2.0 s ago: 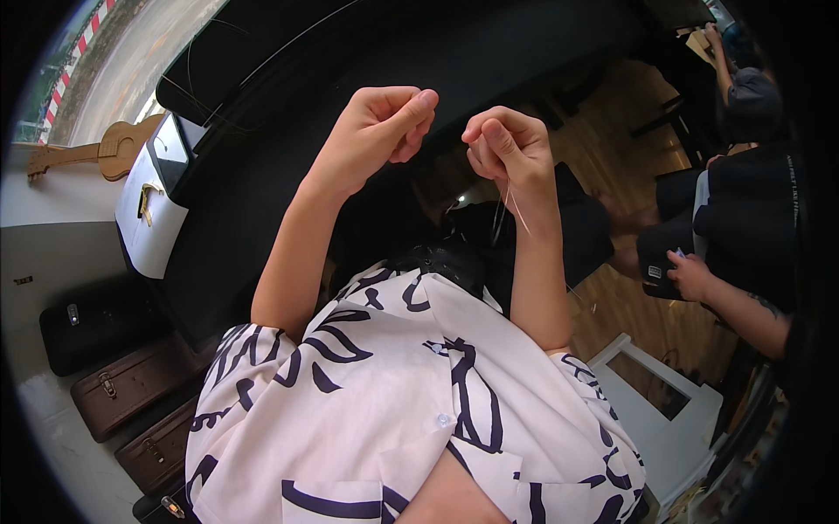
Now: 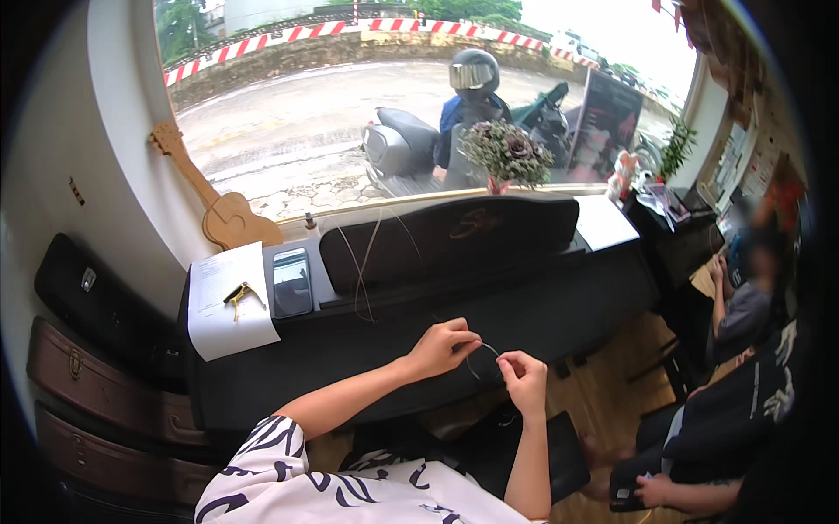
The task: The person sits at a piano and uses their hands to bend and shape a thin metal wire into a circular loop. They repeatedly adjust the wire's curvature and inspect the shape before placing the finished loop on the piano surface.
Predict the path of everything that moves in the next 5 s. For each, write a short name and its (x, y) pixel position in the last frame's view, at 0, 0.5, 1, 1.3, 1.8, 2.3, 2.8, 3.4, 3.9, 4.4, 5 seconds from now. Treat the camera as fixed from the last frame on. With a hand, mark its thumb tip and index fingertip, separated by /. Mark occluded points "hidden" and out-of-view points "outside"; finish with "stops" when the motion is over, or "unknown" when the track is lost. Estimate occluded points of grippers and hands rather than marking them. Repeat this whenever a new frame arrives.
thin metal wire (guitar string): (484, 360) (460, 355) (476, 342) (471, 344) (462, 359) (457, 372) (455, 372) (454, 367) (450, 361) (452, 368) (446, 375)
left hand: (473, 353)/(475, 349) (457, 342)/(457, 339) (449, 332)/(453, 328) (445, 332)/(455, 321) (449, 343)/(460, 336) (458, 355)/(461, 345) (457, 356)/(463, 350) (448, 343)/(453, 341) (448, 337)/(454, 334) (452, 348)/(456, 341) (452, 349)/(457, 343)
right hand: (498, 367)/(495, 369) (480, 352)/(475, 354) (497, 347)/(493, 349) (492, 349)/(488, 351) (486, 352)/(481, 353) (475, 357)/(473, 357) stops

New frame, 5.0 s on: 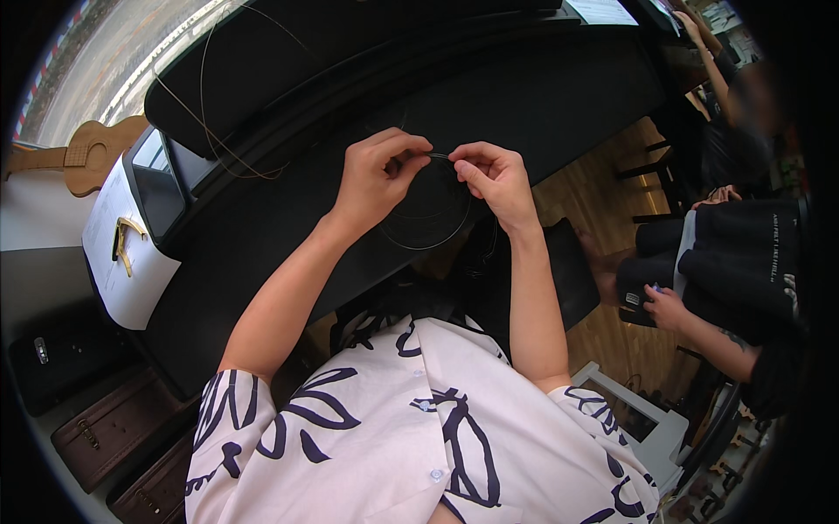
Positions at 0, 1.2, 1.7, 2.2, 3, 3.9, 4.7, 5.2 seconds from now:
thin metal wire (guitar string): (425, 200) (493, 37) hidden hidden (469, 4) (462, 64) (461, 52) (461, 52)
thin metal wire (guitar string): (389, 123) (389, 123) (389, 123) (389, 123) (389, 123) (389, 123) (407, 155) (421, 147)
left hand: (423, 159)/(429, 150) (230, 77)/(284, 114) unknown
right hand: (455, 167)/(451, 158) (651, 213)/(637, 212) (644, 176)/(639, 186) outside outside (467, 29)/(476, 42) (466, 31)/(473, 53) (468, 92)/(472, 86)

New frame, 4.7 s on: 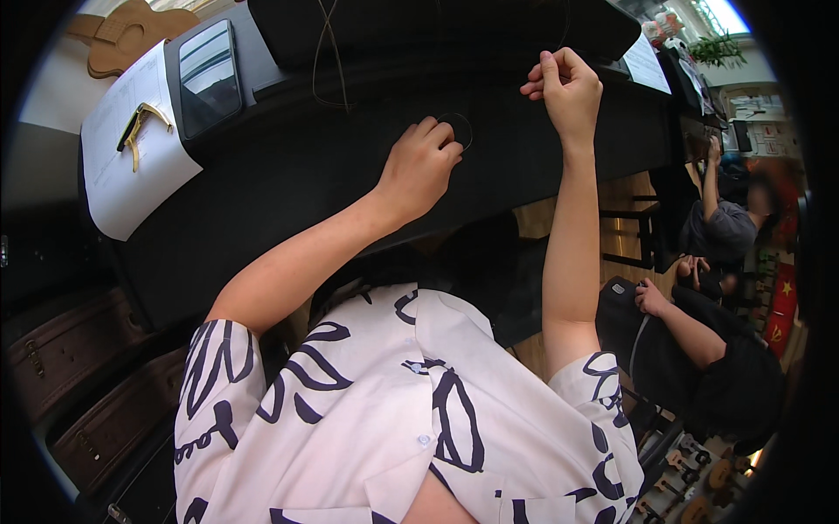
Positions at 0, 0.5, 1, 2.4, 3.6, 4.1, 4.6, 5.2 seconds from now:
thin metal wire (guitar string): (454, 132) (471, 131) (477, 158) (473, 152) (473, 160) (474, 162) (476, 169) (484, 154)
left hand: (452, 157)/(455, 152) (452, 151)/(456, 128) (448, 156)/(464, 148) (454, 128)/(458, 122) (463, 145)/(469, 139) (469, 152)/(474, 153) (466, 154)/(480, 149) (456, 130)/(458, 126)
right hand: (542, 51)/(539, 70) (522, 99)/(523, 95) (480, 143)/(482, 132) (485, 143)/(481, 140) (482, 147)/(478, 145) (478, 153)/(468, 151) (481, 152)/(470, 158) (500, 144)/(483, 143)

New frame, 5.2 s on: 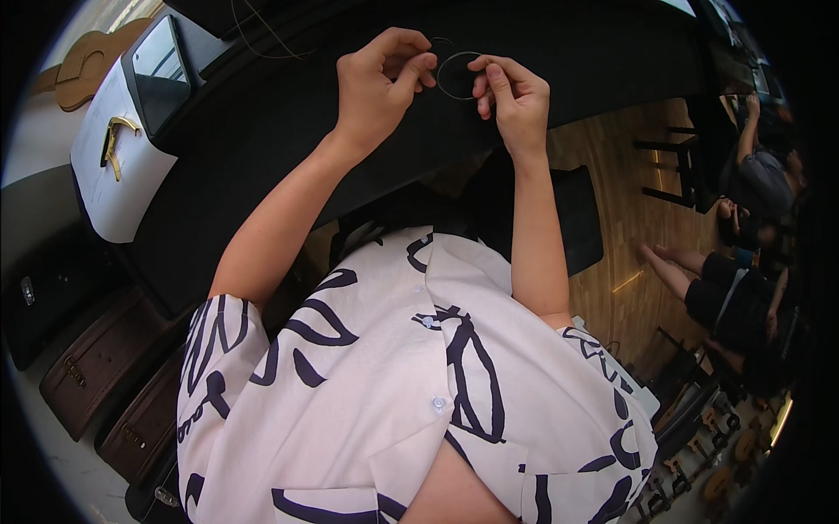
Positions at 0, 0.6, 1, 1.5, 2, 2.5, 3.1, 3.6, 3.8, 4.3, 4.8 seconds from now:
thin metal wire (guitar string): (460, 76) (461, 76) (457, 79) (461, 70) (472, 71) (470, 83) (446, 94) (468, 100) (463, 100) (470, 103) (471, 109)
left hand: (430, 56)/(432, 51) (418, 48)/(427, 40) (431, 71)/(452, 66) (438, 65)/(447, 59) (429, 54)/(432, 50) (401, 36)/(391, 7) (443, 69)/(441, 65) (458, 79)/(462, 71) (454, 75)/(457, 68) (456, 84)/(463, 72) (449, 88)/(467, 86)
right hand: (489, 64)/(469, 65) (485, 65)/(468, 69) (482, 65)/(465, 65) (485, 58)/(467, 59) (501, 57)/(485, 54) (480, 68)/(471, 63) (467, 103)/(465, 89) (488, 92)/(482, 82) (480, 105)/(476, 86) (494, 102)/(492, 82) (498, 102)/(490, 91)

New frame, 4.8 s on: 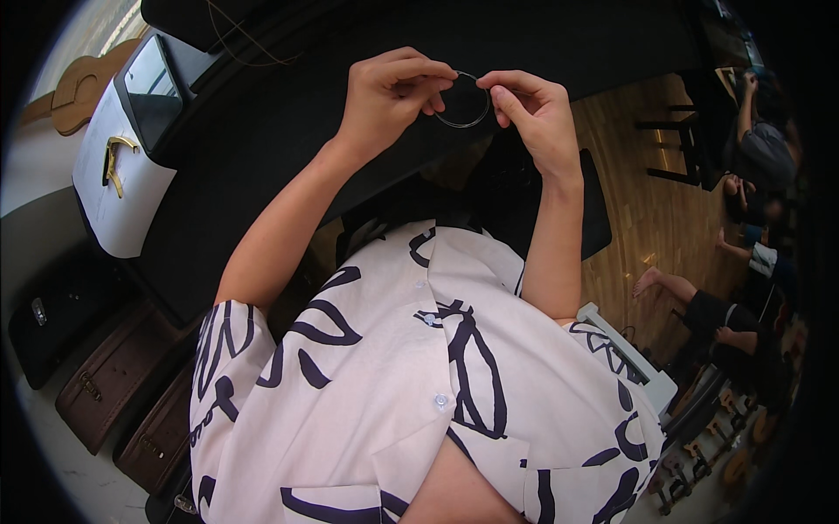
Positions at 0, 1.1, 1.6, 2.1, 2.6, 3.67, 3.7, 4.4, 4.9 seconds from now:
thin metal wire (guitar string): (461, 100) (464, 107) (470, 108) (468, 111) (457, 110) (466, 124) (467, 124) (462, 117) (448, 121)
left hand: (437, 81)/(455, 77) (455, 93)/(459, 84) (465, 108)/(464, 118) (460, 93)/(467, 88) (449, 105)/(448, 99) (452, 101)/(464, 92) (453, 102)/(464, 93) (460, 98)/(462, 97) (453, 94)/(453, 96)
right hand: (487, 90)/(478, 80) (477, 89)/(473, 88) (477, 99)/(474, 95) (489, 97)/(482, 91) (468, 102)/(465, 98) (483, 91)/(470, 100) (484, 92)/(472, 101) (495, 91)/(490, 93) (476, 105)/(474, 104)

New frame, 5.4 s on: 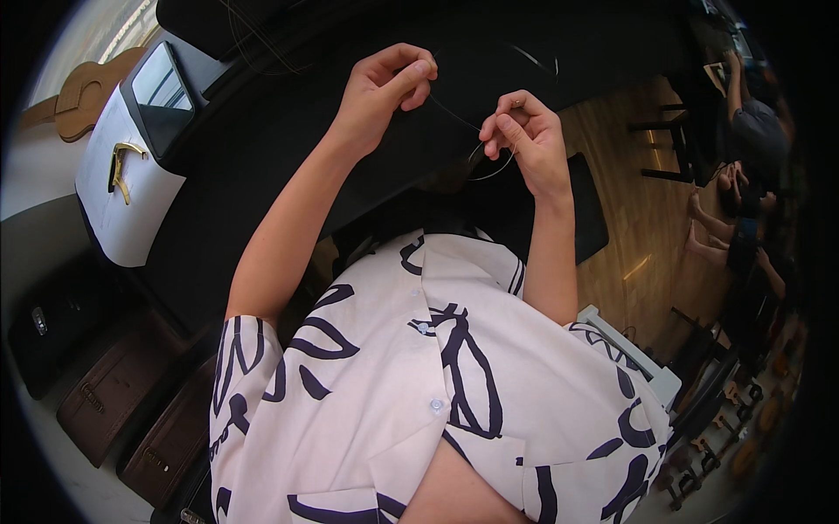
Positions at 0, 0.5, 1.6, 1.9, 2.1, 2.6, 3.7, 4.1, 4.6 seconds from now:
thin metal wire (guitar string): (482, 141) (507, 124) (595, 147) (584, 151) (580, 134) (628, 167) (592, 202) (588, 197) (588, 181)
left hand: (427, 67)/(435, 74) (426, 79)/(431, 81) (367, 144)/(373, 146) (423, 196)/(422, 204) (387, 204)/(386, 214) (448, 132)/(455, 157) (604, 154)/(601, 166) (590, 154)/(595, 158) (576, 158)/(583, 159)
right hand: (497, 115)/(495, 113) (550, 135)/(545, 133) (630, 161)/(627, 163) (622, 151)/(617, 152) (639, 159)/(635, 157) (659, 158)/(661, 156) (603, 182)/(615, 177) (594, 199)/(596, 188) (608, 183)/(605, 178)

